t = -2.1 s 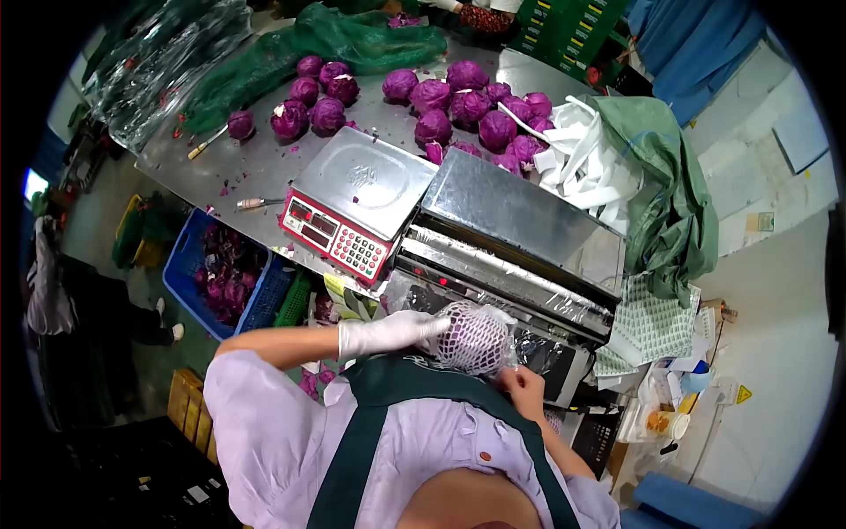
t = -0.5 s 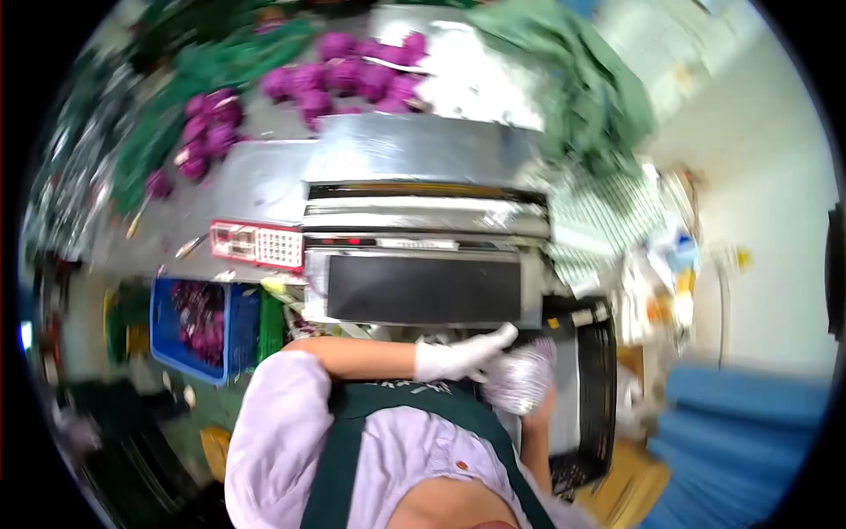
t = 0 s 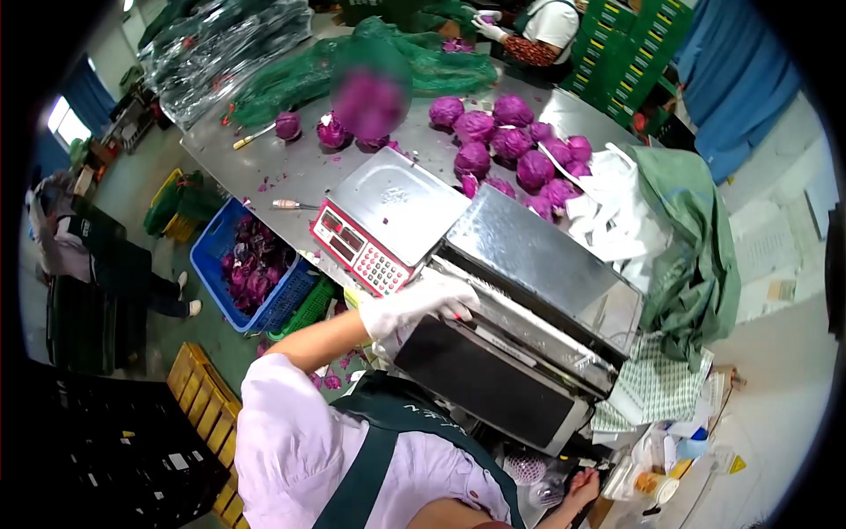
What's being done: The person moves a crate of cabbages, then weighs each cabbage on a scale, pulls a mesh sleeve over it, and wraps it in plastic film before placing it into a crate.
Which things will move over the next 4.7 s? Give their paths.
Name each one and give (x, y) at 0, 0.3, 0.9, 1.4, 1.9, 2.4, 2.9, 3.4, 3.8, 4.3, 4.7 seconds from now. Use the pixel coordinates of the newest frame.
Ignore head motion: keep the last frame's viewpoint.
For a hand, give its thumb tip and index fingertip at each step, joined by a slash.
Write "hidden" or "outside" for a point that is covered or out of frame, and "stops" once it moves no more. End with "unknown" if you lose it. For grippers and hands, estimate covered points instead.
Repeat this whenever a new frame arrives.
red cabbage with pale stem: (333, 130) (333, 130) (332, 132) (356, 140) (379, 187) (382, 194) (382, 194) (400, 219) (415, 309) (525, 260) (553, 259)
white foam mesh sleeve: hidden hidden hidden (612, 171) (624, 316) (512, 220) (400, 191) (394, 262) (426, 314) (532, 262) (555, 260)
left hand: (469, 294)/(472, 305) (343, 145)/(337, 146) (328, 129)/(319, 127) (349, 140)/(341, 123) (424, 203)/(417, 164) (417, 241)/(432, 236) (345, 178)/(340, 174) (356, 216)/(409, 223) (395, 258)/(438, 274) (500, 221)/(511, 223) (539, 229)/(539, 212)
right hand: (597, 472)/(592, 468) (628, 343)/(621, 344) (595, 189)/(592, 179) (626, 165)/(648, 151) (580, 223)/(571, 218) (484, 210)/(477, 215) (441, 174)/(448, 181) (421, 222)/(421, 201) (466, 247)/(451, 261) (573, 253)/(560, 238) (586, 275)/(585, 280)

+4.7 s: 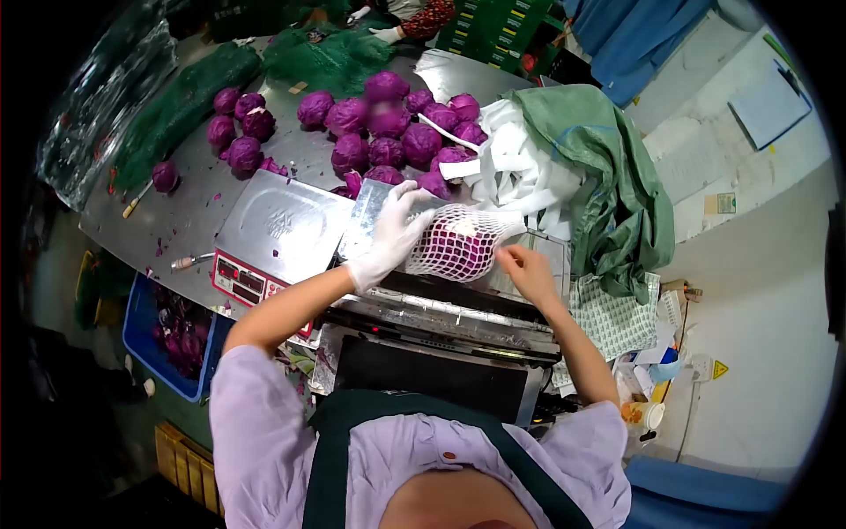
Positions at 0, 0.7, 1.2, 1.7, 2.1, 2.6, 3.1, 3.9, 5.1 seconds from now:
red cabbage with pale stem: (456, 245) (473, 256) (459, 236) (424, 382) (417, 392) (426, 417) (438, 479) (491, 462) hidden
white foam mesh sleeve: (460, 243) (477, 257) (459, 236) (424, 382) (417, 392) (426, 417) (440, 480) (491, 462) hidden
clear plastic film sheet: hidden (469, 333) (459, 254) (428, 380) (427, 390) (428, 414) (444, 483) (491, 462) hidden
left hand: (432, 218)/(427, 200) (361, 313)/(356, 318) (436, 268)/(440, 207) (406, 353)/(413, 380) (386, 376)/(369, 377) (426, 390)/(435, 375) (460, 415)/(474, 428) (485, 398)/(482, 406) (231, 129)/(213, 123)
right hand: (497, 253)/(499, 255) (595, 362)/(588, 367) (479, 269)/(501, 211) (464, 363)/(435, 387) (478, 392)/(482, 416) (455, 395)/(460, 404) (406, 473)/(400, 457) (517, 474)/(506, 466) (454, 179)/(472, 164)

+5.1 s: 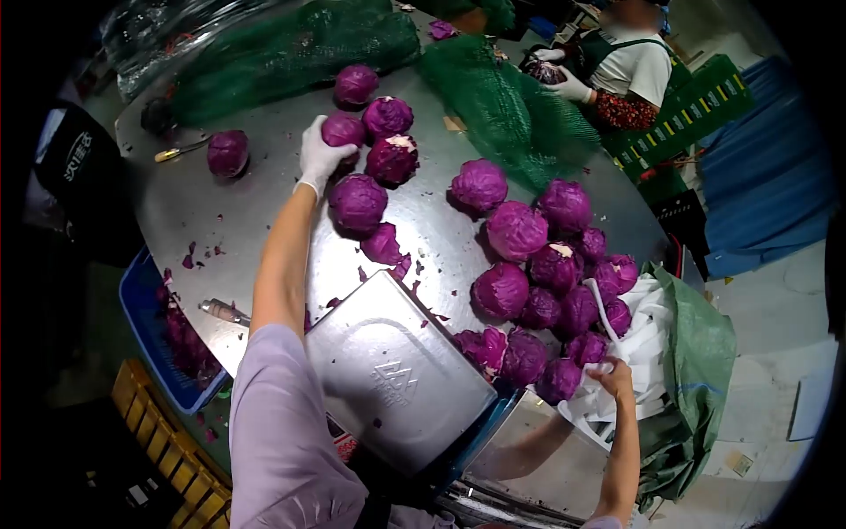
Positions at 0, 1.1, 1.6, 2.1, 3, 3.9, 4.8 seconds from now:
small red cabbage: (344, 131) (284, 347) (172, 228) (171, 235) stops
round red cabbage: (478, 186) (478, 186) (478, 186) (478, 186) (451, 217) (384, 452) (384, 452)
white foam mesh sleeve: hidden (631, 442) (613, 454) (601, 437) (599, 455) outside outside
left hand: (353, 148)/(328, 118) (308, 379)/(245, 324) (183, 224)/(154, 237) (309, 190)/(273, 155) (443, 240)/(456, 188) outside outside
right hand: (587, 377)/(605, 358) (642, 467)/(653, 458) (627, 479)/(635, 473) (620, 467)/(629, 461) (614, 484)/(625, 475) outside outside/(448, 507)

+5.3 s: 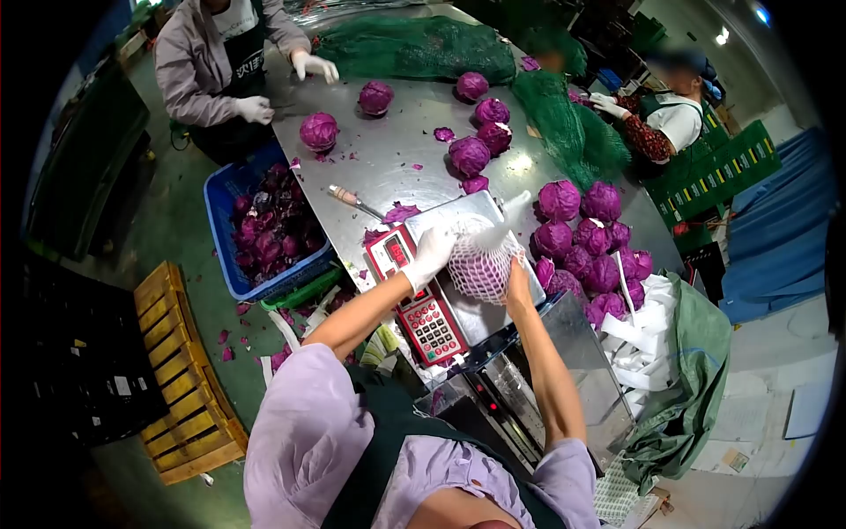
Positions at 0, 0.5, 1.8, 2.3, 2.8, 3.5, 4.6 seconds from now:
round red cabbage: (481, 268) (481, 391) (610, 404) (610, 404) (598, 411) (483, 463) outside
white foam mesh sleeve: (482, 258) (491, 382) (609, 401) (609, 401) (597, 409) (485, 465) outside
clear plastic film sheet: hidden hidden (534, 416) (612, 437) (576, 401) (476, 457) outside
left hand: (453, 236)/(453, 233) (480, 340)/(507, 348) (529, 409)/(548, 405) (625, 408)/(620, 406) (584, 408)/(588, 387) (480, 445)/(462, 434) (508, 520)/(497, 528)
right hand: (516, 256)/(498, 270) (551, 349)/(542, 352) (563, 455)/(564, 447) (663, 503)/(664, 499) (583, 428)/(615, 393) (523, 490)/(508, 502) outside

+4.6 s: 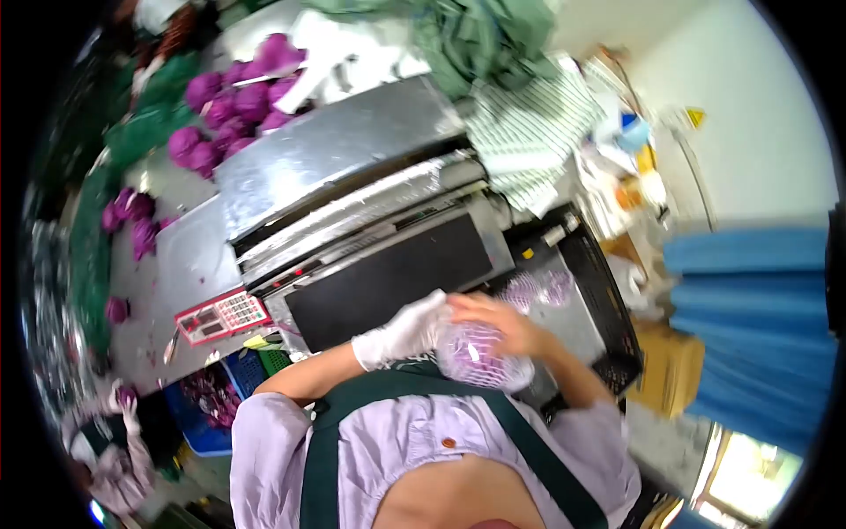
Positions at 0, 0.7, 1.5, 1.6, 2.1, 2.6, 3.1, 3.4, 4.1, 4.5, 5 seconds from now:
round red cabbage: (476, 354) (568, 357) hidden hidden hidden hidden hidden hidden hidden hidden hidden
large red cabbage: (188, 145) (188, 145) (189, 144) (188, 146) (147, 198) (167, 276) (162, 284) (162, 284) (173, 287) (205, 335) (272, 307)
white foam mesh sleeve: (478, 357) (568, 357) hidden hidden hidden hidden hidden hidden hidden hidden hidden
white foam mesh sleeve: hidden hidden (287, 69) (287, 69) (312, 69) (228, 103) (290, 274) (212, 307) (184, 300) (221, 359) (272, 307)
clear plastic film sheet: (478, 357) (568, 357) hidden hidden hidden hidden hidden hidden hidden hidden hidden
left hand: (444, 297)/(467, 308) (244, 213)/(265, 210) (183, 133)/(176, 157) (183, 140)/(174, 156) (161, 210)/(129, 202) (180, 293)/(147, 280) (223, 275)/(224, 256) (159, 322)/(163, 313) (165, 308)/(177, 285) (208, 323)/(226, 302) (254, 295)/(266, 279)
right hand: (481, 358)/(458, 319) (595, 285)/(593, 288) (315, 108)/(298, 113) (294, 107)/(275, 107) (302, 102)/(291, 101) (221, 24)/(228, 18) (223, 223)/(224, 219) (209, 269)/(210, 258) (175, 250)/(176, 250) (230, 323)/(230, 326) (285, 262)/(288, 268)

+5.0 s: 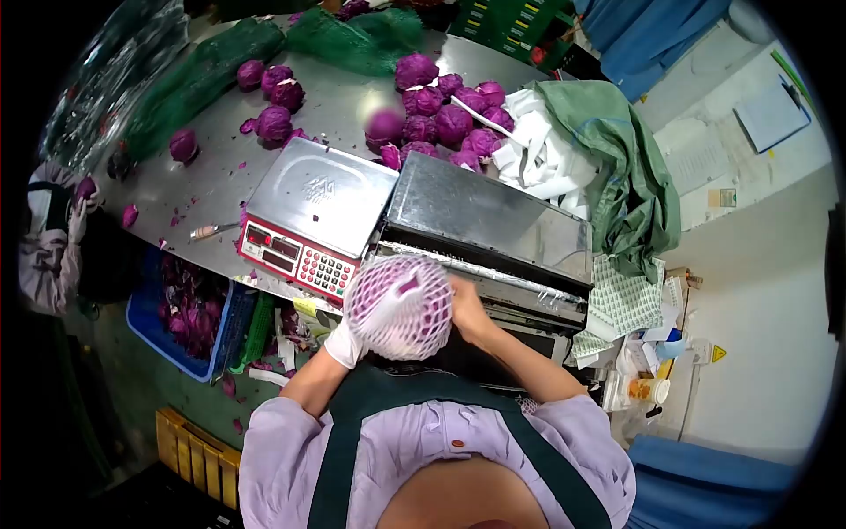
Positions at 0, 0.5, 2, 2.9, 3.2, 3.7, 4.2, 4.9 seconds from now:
large red cabbage: (400, 307) (510, 202) (509, 199) (464, 356) (463, 355) (486, 405) (525, 453) (512, 443)
white foam mesh sleeve: (400, 307) (510, 203) (507, 198) (468, 356) (466, 355) (486, 405) (533, 454) (512, 443)
clear plastic film sheet: hidden hidden (503, 214) (479, 349) (464, 349) (486, 395) (515, 451) (511, 443)
left hand: (375, 280)/(399, 278) (491, 172)/(488, 168) (484, 225)/(476, 173) (430, 365)/(409, 358) (415, 309)/(399, 314) (485, 352)/(494, 362) (520, 400)/(523, 411) (526, 374)/(519, 382)
right hand: (436, 282)/(428, 286) (543, 196)/(522, 208) (520, 233)/(531, 188) (500, 380)/(499, 388) (517, 356)/(518, 371) (527, 373)/(534, 384) (503, 434)/(501, 421) (517, 473)/(512, 474)

